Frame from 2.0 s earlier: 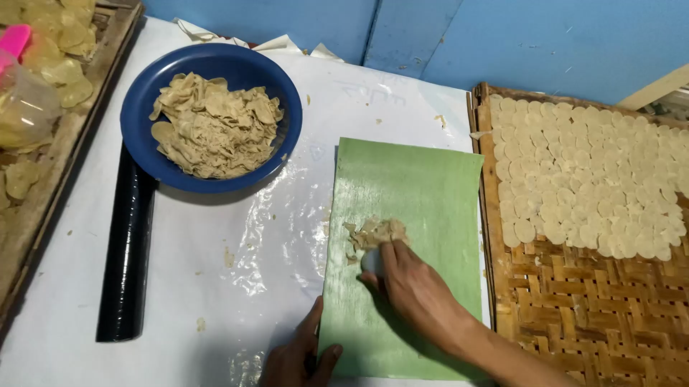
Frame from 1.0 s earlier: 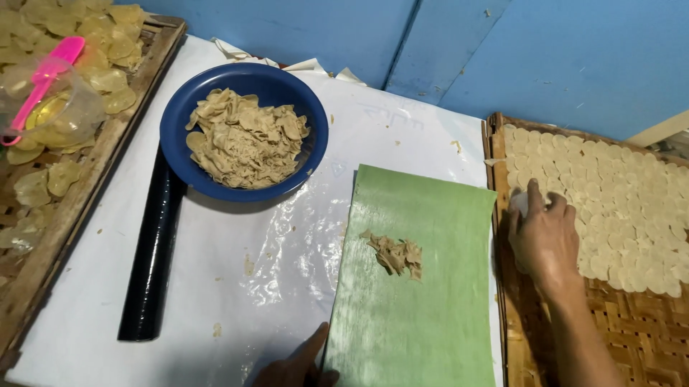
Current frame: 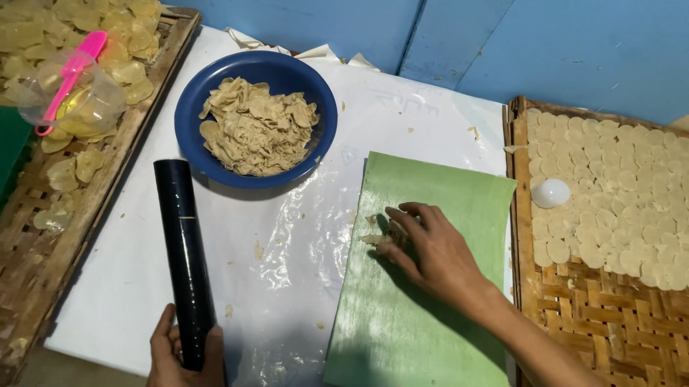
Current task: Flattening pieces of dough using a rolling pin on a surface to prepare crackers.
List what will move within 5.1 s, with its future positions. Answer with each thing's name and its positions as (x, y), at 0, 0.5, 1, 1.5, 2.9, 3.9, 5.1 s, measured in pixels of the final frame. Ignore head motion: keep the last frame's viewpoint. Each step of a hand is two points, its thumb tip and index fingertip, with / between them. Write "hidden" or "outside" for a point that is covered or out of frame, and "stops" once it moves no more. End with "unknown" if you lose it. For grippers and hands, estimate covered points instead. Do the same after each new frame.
black rolling pin: (186, 263) (252, 248) (341, 232) (385, 228) (392, 234) (387, 225) (395, 252)
small clump of dough scraps: (388, 236) (400, 232) (409, 238) (406, 252) (394, 246) (398, 236) (398, 236)
left hand: (217, 335)/(165, 312) (283, 337)/(243, 301) (314, 305)/(294, 268) (339, 271)/(326, 235) (361, 252)/(363, 216) (373, 206)/(361, 165) (385, 257)/(371, 223)
right hand: (380, 247)/(389, 209) (380, 263)/(383, 251) (393, 251)/(398, 217) (400, 264)/(406, 253) (404, 278)/(398, 249) (423, 199)/(429, 163) (432, 233)/(447, 202)

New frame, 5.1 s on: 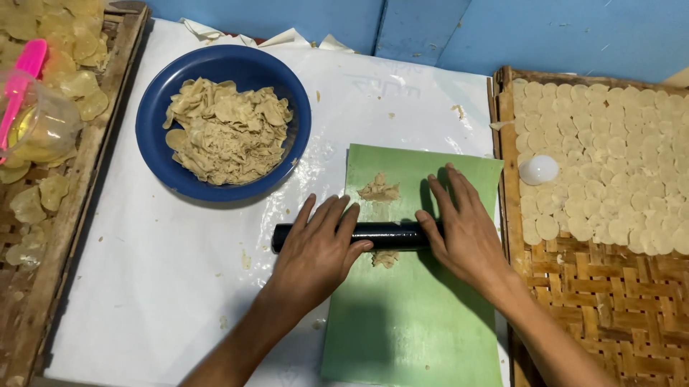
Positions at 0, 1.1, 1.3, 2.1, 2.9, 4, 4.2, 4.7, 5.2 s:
black rolling pin: (379, 236) (376, 257) (386, 239) (380, 238) (381, 215) (376, 195) (390, 212) (379, 202) (382, 207)
small clump of dough scraps: (381, 213) (381, 213) (371, 272) (382, 250) stops
left hand: (369, 243)/(353, 207) (358, 281)/(347, 245) (358, 268)/(347, 238) (358, 256)/(362, 220) (370, 190)/(354, 146) (358, 209)/(345, 198) (359, 226)/(350, 228) (347, 214)/(350, 238) (354, 236)/(342, 214)
right hand: (417, 213)/(432, 177) (403, 272)/(405, 262) (377, 283)/(379, 256) (405, 243)/(414, 201) (409, 179)/(415, 145) (418, 168)/(415, 155) (414, 213)/(409, 191) (410, 232)/(405, 228) (405, 234)/(398, 226)

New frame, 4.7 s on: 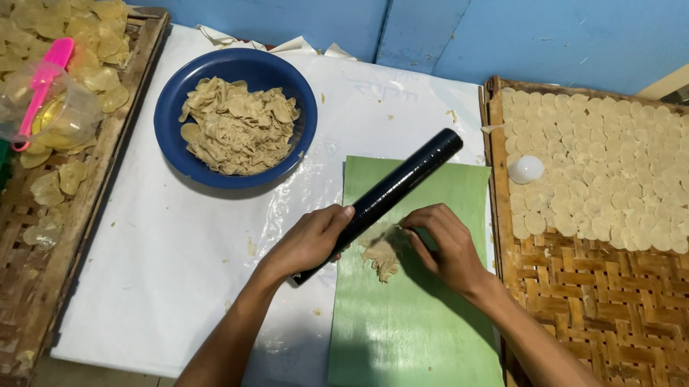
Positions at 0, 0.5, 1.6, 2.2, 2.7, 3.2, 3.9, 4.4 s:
black rolling pin: (377, 201) (380, 205) (379, 207) (379, 233) (375, 211) (385, 247) (383, 231) (381, 207)
left hand: (347, 211)/(349, 236) (353, 232)/(341, 212) (369, 169)/(348, 134) (362, 250)/(354, 216) (354, 184)/(339, 155) (370, 262)/(350, 221) (374, 230)/(348, 189) (372, 174)/(348, 137)
right hand: (407, 229)/(402, 226) (401, 232)/(394, 225) (411, 156)/(423, 129) (419, 206)/(413, 179) (401, 172)/(409, 137) (413, 252)/(423, 212) (408, 223)/(416, 187) (411, 162)/(422, 135)

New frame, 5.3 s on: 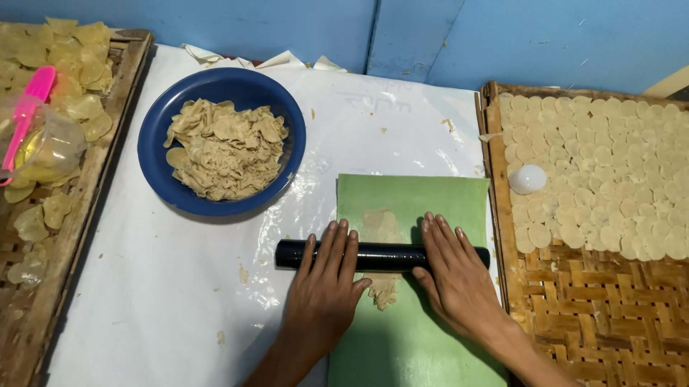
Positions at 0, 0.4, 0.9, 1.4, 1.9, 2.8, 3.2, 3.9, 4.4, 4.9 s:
black rolling pin: (382, 257) (384, 221) (384, 265) (382, 226) (383, 194) (385, 280) (383, 255) (387, 265) (387, 257) (385, 231)
left hand: (370, 279)/(352, 235) (379, 204)/(352, 170) (362, 299)/(354, 253) (378, 234)/(357, 195) (356, 208)/(357, 174) (370, 298)/(351, 250) (366, 237)/(348, 195) (370, 285)/(356, 239) (373, 267)/(357, 223) (347, 236)/(361, 213)
right hand: (415, 270)/(424, 222) (410, 194)/(418, 161) (417, 293)/(428, 241) (409, 229)/(414, 188) (427, 152)/(428, 135) (412, 280)/(420, 236) (412, 232)/(421, 191) (413, 272)/(419, 226) (407, 261)/(414, 216) (407, 200)/(413, 171)

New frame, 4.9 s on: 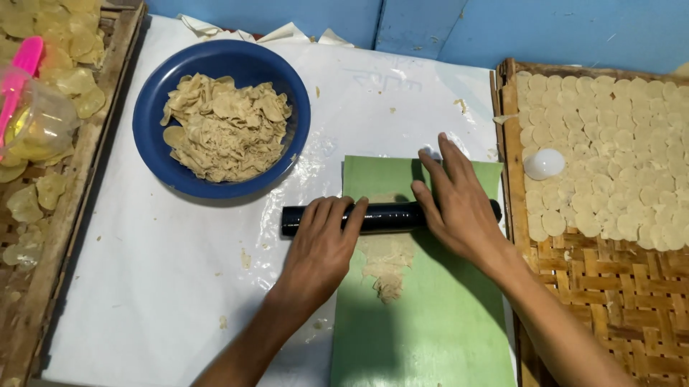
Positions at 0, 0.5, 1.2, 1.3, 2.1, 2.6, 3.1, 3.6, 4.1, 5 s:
black rolling pin: (391, 217) (392, 222) (400, 242) (400, 227) (394, 206) (396, 239) (393, 256) (398, 272) (339, 237) (319, 244)
small clump of dough scraps: (389, 249) (389, 249) (389, 249) (389, 249) (389, 249) (389, 249) (389, 249) (389, 249) (389, 251) (379, 226)
left hand: (351, 221)/(366, 198) (381, 237)/(357, 189) (377, 269)/(368, 224) (380, 233)/(366, 194) (383, 192)/(359, 155) (378, 250)/(357, 210) (374, 250)/(348, 207) (367, 288)/(354, 257) (312, 309)/(311, 287) (300, 301)/(311, 283)
right hand: (414, 184)/(421, 154) (408, 214)/(422, 171) (424, 259)/(429, 213) (420, 224)/(422, 185) (410, 183)/(417, 145) (423, 255)/(430, 204) (420, 248)/(434, 200) (389, 328)/(393, 292) (389, 312)/(391, 285) (370, 257)/(366, 232)

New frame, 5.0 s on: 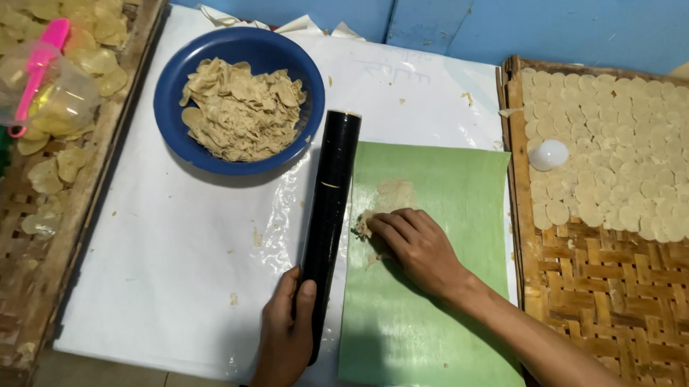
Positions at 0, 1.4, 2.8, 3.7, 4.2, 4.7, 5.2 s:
black rolling pin: (326, 231) (302, 241) (334, 207) (369, 232) (371, 240) (366, 217) (374, 250)
small clump of dough scraps: (385, 213) (404, 257) (367, 227) (377, 237) stops
left hand: (307, 285)/(316, 270) (293, 290)/(306, 276) (309, 244)/(297, 205) (346, 252)/(346, 216) (357, 261)/(342, 221) (353, 233)/(335, 195) (353, 270)/(344, 227)
right hand: (375, 246)/(372, 221) (375, 221)/(375, 204) (365, 249)/(363, 231) (388, 230)/(392, 191) (387, 238)/(396, 198) (388, 182)/(396, 146) (397, 243)/(402, 200)

